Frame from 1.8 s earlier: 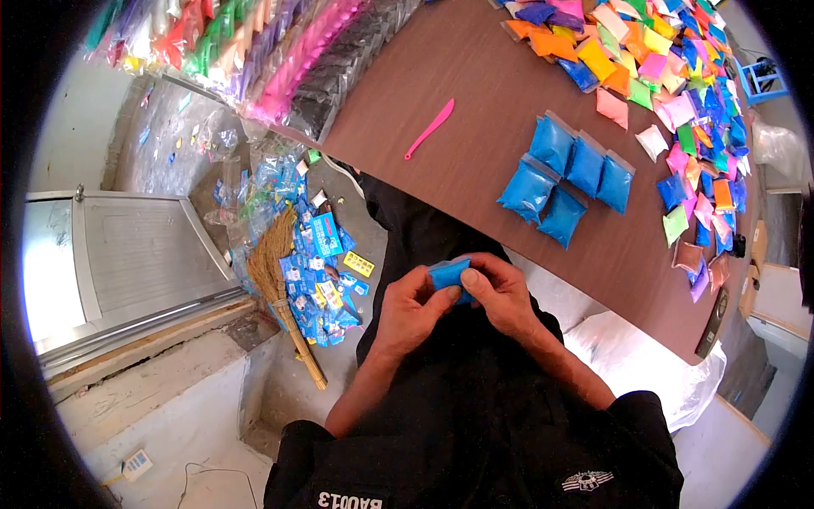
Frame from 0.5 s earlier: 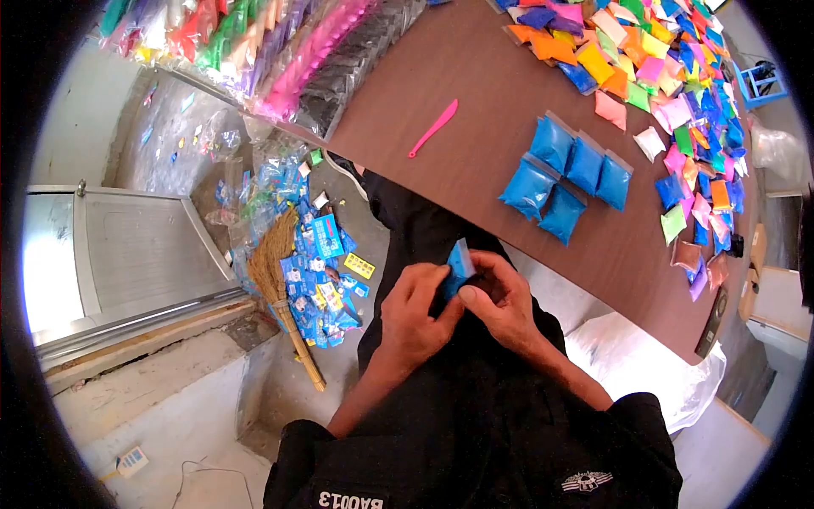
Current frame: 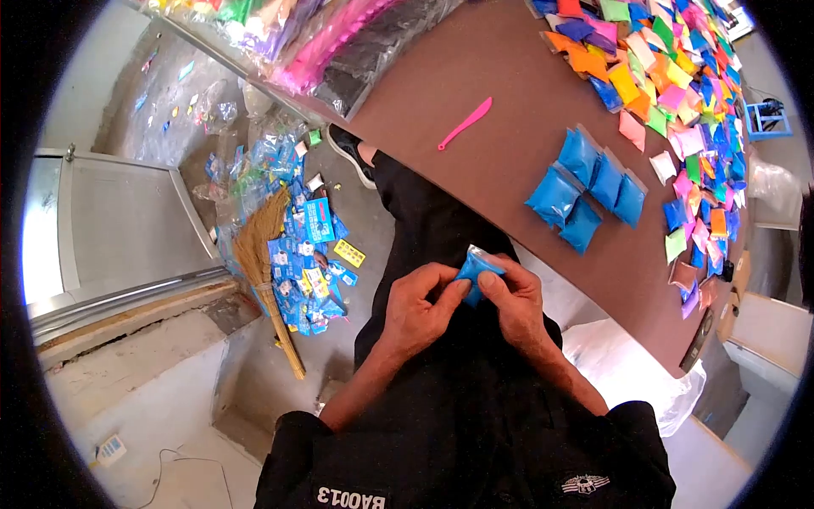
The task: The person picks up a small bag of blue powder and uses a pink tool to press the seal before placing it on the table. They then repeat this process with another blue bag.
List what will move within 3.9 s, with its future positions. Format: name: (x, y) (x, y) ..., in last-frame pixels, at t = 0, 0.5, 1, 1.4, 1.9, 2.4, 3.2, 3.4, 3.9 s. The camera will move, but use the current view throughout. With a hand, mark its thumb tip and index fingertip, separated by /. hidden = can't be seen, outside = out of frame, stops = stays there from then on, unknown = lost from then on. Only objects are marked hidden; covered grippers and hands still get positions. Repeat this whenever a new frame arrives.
small bag of blue powder: (476, 272) (450, 268) (435, 269) (434, 268) (440, 264) (441, 265) (437, 267) (440, 267) (442, 261)
left hand: (466, 288)/(459, 279) (442, 277)/(440, 272) (428, 269)/(426, 265) (426, 264)/(429, 260) (435, 262)/(437, 259) (436, 272)/(434, 273) (434, 268)/(432, 264) (436, 270)/(433, 265) (441, 272)/(437, 266)
right hand: (483, 277)/(474, 263) (454, 272)/(451, 255) (439, 271)/(440, 258) (443, 265)/(445, 256) (452, 258)/(452, 254) (453, 256)/(455, 248) (449, 266)/(449, 253) (451, 265)/(452, 251) (454, 261)/(456, 247)

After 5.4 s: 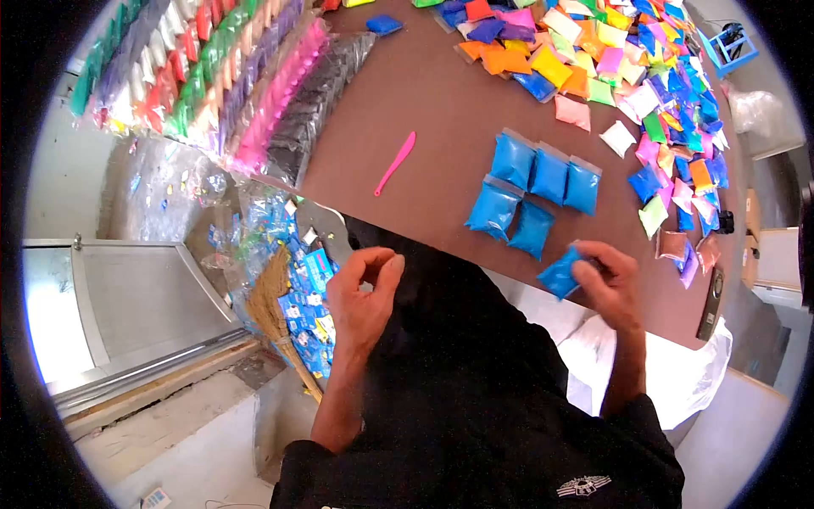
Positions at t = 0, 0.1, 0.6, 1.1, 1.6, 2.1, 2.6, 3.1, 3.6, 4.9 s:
small bag of blue powder: (562, 274) (579, 270) (591, 259) (586, 265) (585, 265) (585, 266) (586, 274) (597, 290) (601, 291) (606, 281)
pink plastic knife tool: (397, 163) (397, 163) (399, 157) (401, 161) (401, 163) (393, 166) (516, 228) (582, 276) (601, 279) (595, 280)
left hand: (397, 262)/(388, 254) (389, 238)/(381, 231) (394, 166)/(390, 161) (393, 168)/(387, 168) (392, 171)/(387, 171) (391, 177)/(385, 171) (505, 240)/(514, 228) (581, 278)/(576, 277) (599, 279)/(594, 279) (596, 288)/(591, 287)
right hand: (576, 269)/(574, 250) (590, 264)/(590, 245) (605, 263)/(617, 242) (578, 285)/(592, 257) (582, 290)/(591, 265) (578, 289)/(590, 265) (580, 302)/(593, 277) (594, 312)/(604, 295) (592, 313)/(606, 295) (603, 298)/(615, 282)

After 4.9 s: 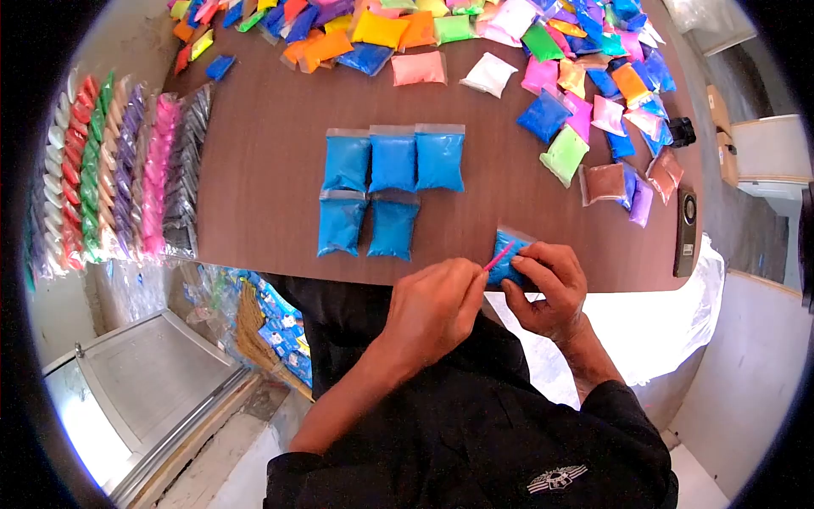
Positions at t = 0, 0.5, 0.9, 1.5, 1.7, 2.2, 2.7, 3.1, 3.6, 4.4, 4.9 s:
small bag of blue powder: (510, 257) (504, 258) (503, 260) (502, 259) (501, 259) (502, 259) (494, 251) (446, 227) stops
pink plastic knife tool: (492, 262) (495, 269) (488, 267) (479, 265) (481, 267) (457, 276) (256, 214) (250, 193) (253, 191) (253, 206) (253, 206)
left hand: (483, 278)/(474, 279) (481, 289)/(474, 288) (477, 285)/(470, 287) (468, 285)/(463, 282) (468, 287)/(463, 284) (444, 298)/(442, 295) (252, 232)/(255, 236) (244, 205)/(245, 209) (238, 206)/(237, 210) (284, 11)/(282, 8) (305, 0)/outside
right hand: (510, 279)/(517, 261) (513, 274)/(517, 258) (511, 269)/(516, 249) (513, 261)/(519, 248) (512, 259)/(517, 248) (516, 259)/(518, 249) (489, 282)/(505, 253) (458, 255)/(452, 226) (476, 262)/(475, 228) (495, 248)/(504, 228) (484, 237)/(502, 212)

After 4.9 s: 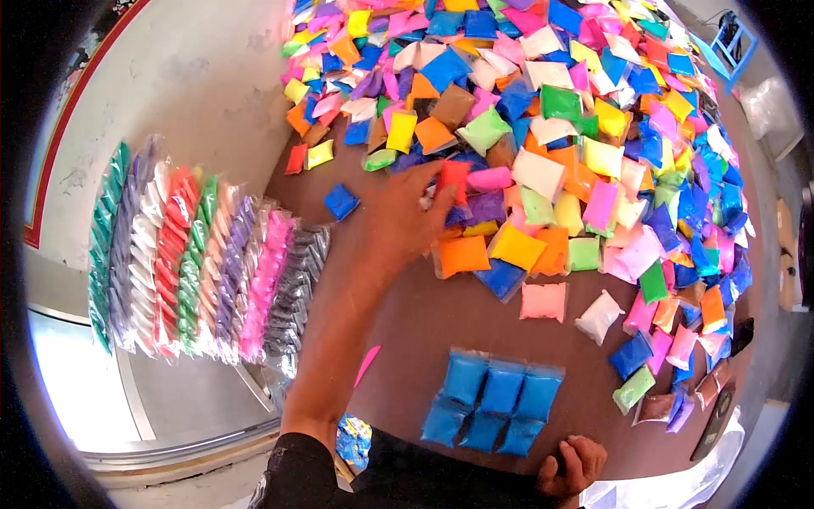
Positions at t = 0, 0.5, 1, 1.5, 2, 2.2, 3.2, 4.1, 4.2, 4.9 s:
small bag of blue powder: hidden (420, 148) (397, 195) (366, 340) (415, 490) (410, 479) (372, 463) (386, 459) (384, 459) (381, 467)
left hand: (448, 186)/(431, 164) (438, 156)/(416, 142) (378, 171)/(393, 192) (347, 335)/(363, 330) (419, 505)/(420, 491) (399, 493)/(394, 472) (368, 466)/(369, 461) (387, 470)/(387, 468) (385, 470)/(386, 469) (374, 467)/(371, 469)
right hand: (548, 453)/(567, 440) (557, 456)/(569, 443) (554, 460)/(564, 450) (558, 459)/(563, 453) (433, 499)/(433, 477) (426, 487)/(427, 470) (377, 468)/(378, 455) (385, 460)/(387, 454) stops

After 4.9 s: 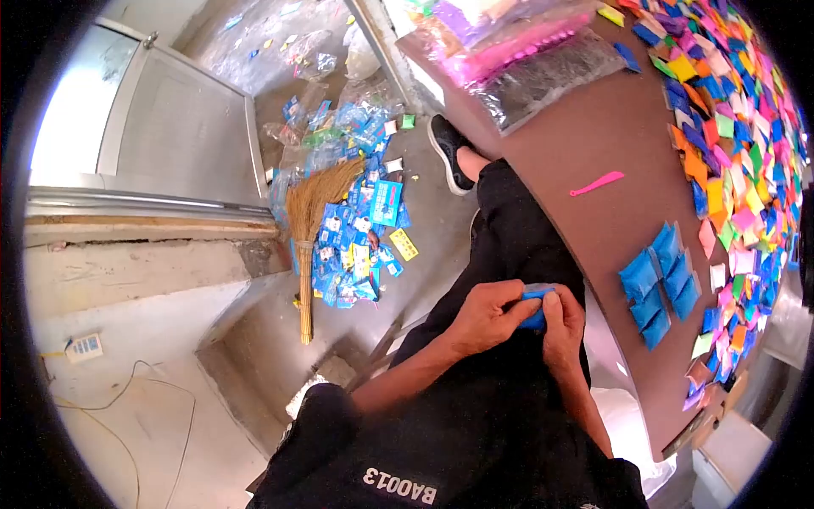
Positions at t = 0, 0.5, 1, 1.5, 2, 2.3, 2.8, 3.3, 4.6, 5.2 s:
small bag of blue powder: (535, 307) (519, 294) (506, 271) (526, 285) (538, 298) (536, 305) (536, 319) (541, 308) (540, 304) (670, 334)
left hand: (536, 303)/(517, 306) (517, 308)/(518, 295) (505, 295)/(497, 292) (523, 287)/(510, 294) (536, 296)/(521, 308) (534, 305)/(527, 304) (535, 300)/(525, 301) (540, 311)/(536, 302) (539, 326)/(530, 322) (667, 337)/(663, 325)
right hand: (547, 294)/(538, 294) (538, 281)/(525, 288) (519, 261)/(514, 284) (538, 276)/(535, 293) (549, 289)/(542, 300) (554, 292)/(544, 299) (552, 304)/(543, 303) (558, 302)/(547, 299) (551, 302)/(544, 314) (678, 336)/(670, 331)

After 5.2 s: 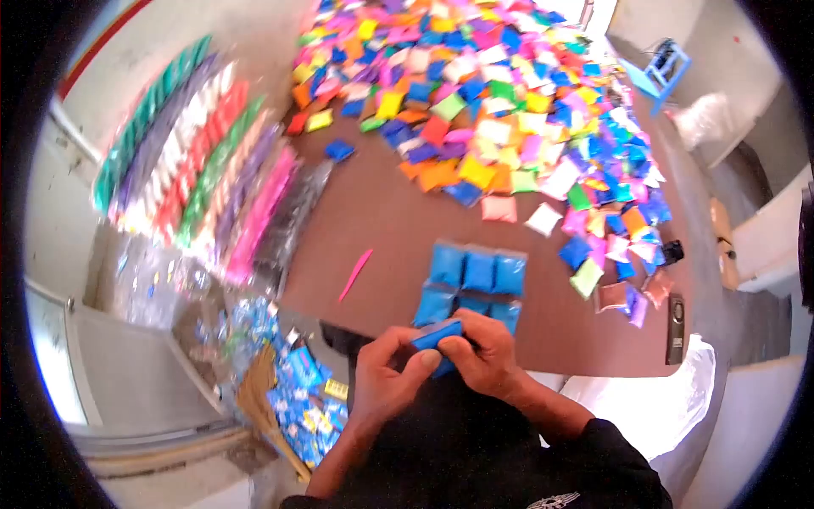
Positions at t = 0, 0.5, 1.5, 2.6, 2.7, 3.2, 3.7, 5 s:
small bag of blue powder: (439, 344) (494, 276) (514, 250) (504, 270) (502, 274) (498, 272) (500, 269) (491, 265)
left hand: (433, 350)/(429, 341) (493, 283)/(484, 282) (518, 254)/(509, 250) (494, 267)/(484, 261) (502, 271)/(494, 264) (495, 270)/(483, 261) (494, 273)/(487, 267) (489, 275)/(484, 264)
right hand: (439, 342)/(444, 339) (503, 272)/(504, 278) (529, 247)/(522, 256) (513, 279)/(506, 275) (512, 283)/(504, 278) (509, 279)/(500, 270) (511, 280)/(507, 267) (513, 272)/(504, 260)

